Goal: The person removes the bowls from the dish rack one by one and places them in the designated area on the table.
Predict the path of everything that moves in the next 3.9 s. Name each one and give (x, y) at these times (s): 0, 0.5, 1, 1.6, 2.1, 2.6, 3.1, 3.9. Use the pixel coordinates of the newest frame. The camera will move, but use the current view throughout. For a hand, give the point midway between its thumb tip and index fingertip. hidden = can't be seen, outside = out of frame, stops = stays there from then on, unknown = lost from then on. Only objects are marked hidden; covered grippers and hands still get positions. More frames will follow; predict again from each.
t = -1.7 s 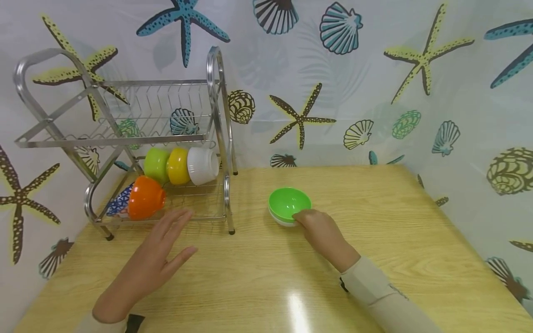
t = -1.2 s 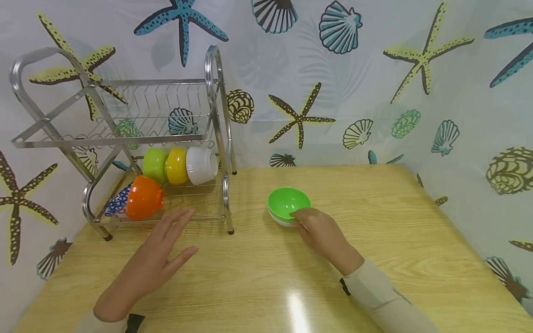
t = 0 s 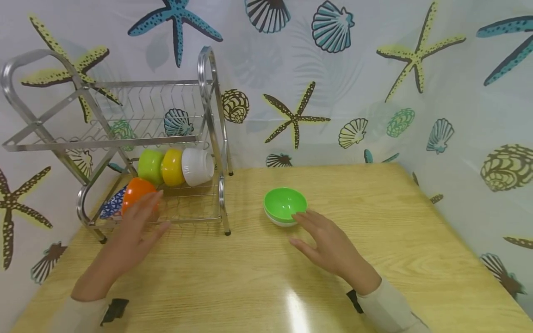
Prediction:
left hand: (174, 205) (155, 193) (150, 186) (146, 185) (139, 186) (139, 186) stops
right hand: (293, 226) (296, 229) (300, 230) (301, 233) stops

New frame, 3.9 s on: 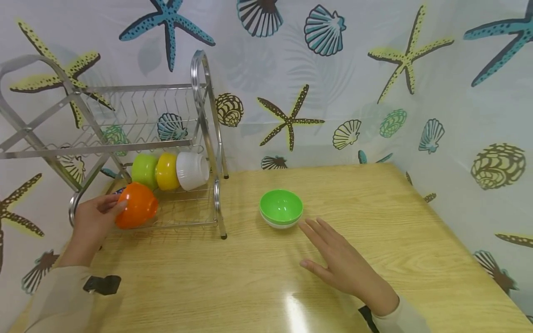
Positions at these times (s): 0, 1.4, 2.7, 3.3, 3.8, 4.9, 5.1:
orange bowl: (137, 206) (144, 205) (155, 207) (179, 216) (194, 219) (236, 242) (244, 245)
left hand: (133, 198) (142, 199) (150, 207) (172, 222) (191, 236) (231, 264) (236, 267)

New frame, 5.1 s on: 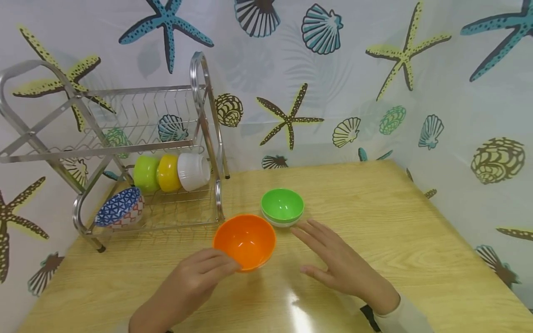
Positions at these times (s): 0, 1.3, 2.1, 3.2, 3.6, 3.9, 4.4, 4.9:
orange bowl: (245, 242) (273, 243) (276, 238) (279, 235) (279, 235) (278, 234) (281, 229) (286, 214)
left hand: (238, 264) (266, 262) (271, 258) (273, 256) (273, 255) (271, 255) (268, 248) (242, 232)
right hand: (297, 245) (287, 255) (291, 254) (295, 253) (295, 254) unknown

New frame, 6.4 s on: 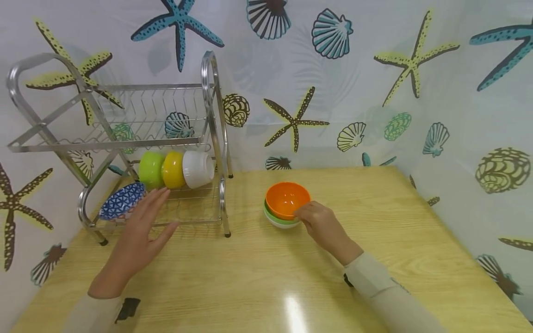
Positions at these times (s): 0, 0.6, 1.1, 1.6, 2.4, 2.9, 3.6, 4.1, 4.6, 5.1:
left hand: (180, 205) (178, 206) (178, 206) (174, 205) (154, 196) (147, 201) (142, 207) stops
right hand: (295, 215) (294, 217) (292, 218) (295, 218) (301, 225) (307, 230) (307, 235) (305, 237) (303, 240) (301, 242)

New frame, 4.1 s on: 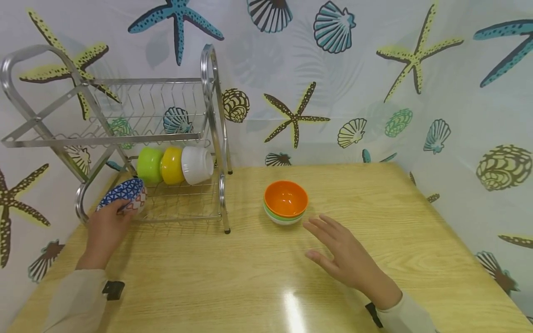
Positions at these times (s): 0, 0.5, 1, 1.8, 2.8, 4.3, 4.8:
blue patterned bowl: (123, 196) (123, 197) (123, 196) (123, 196) (131, 192) (189, 207) (215, 216)
left hand: (141, 204) (140, 204) (141, 204) (140, 204) (146, 206) (196, 229) (215, 240)
right hand: (305, 235) (303, 238) (302, 240) (300, 244) (303, 238) (297, 240) (294, 241)

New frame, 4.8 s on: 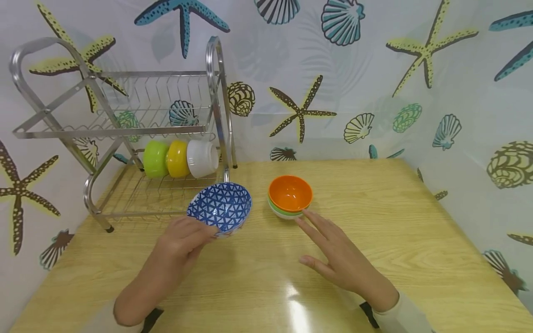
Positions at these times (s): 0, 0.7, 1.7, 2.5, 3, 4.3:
blue patterned bowl: (220, 209) (250, 221) (270, 235) (272, 237) (275, 234) (334, 194)
left hand: (220, 233) (245, 245) (262, 255) (265, 258) (269, 256) (246, 223)
right hand: (298, 236) (296, 240) (281, 252) (289, 253) (293, 250) (338, 214)

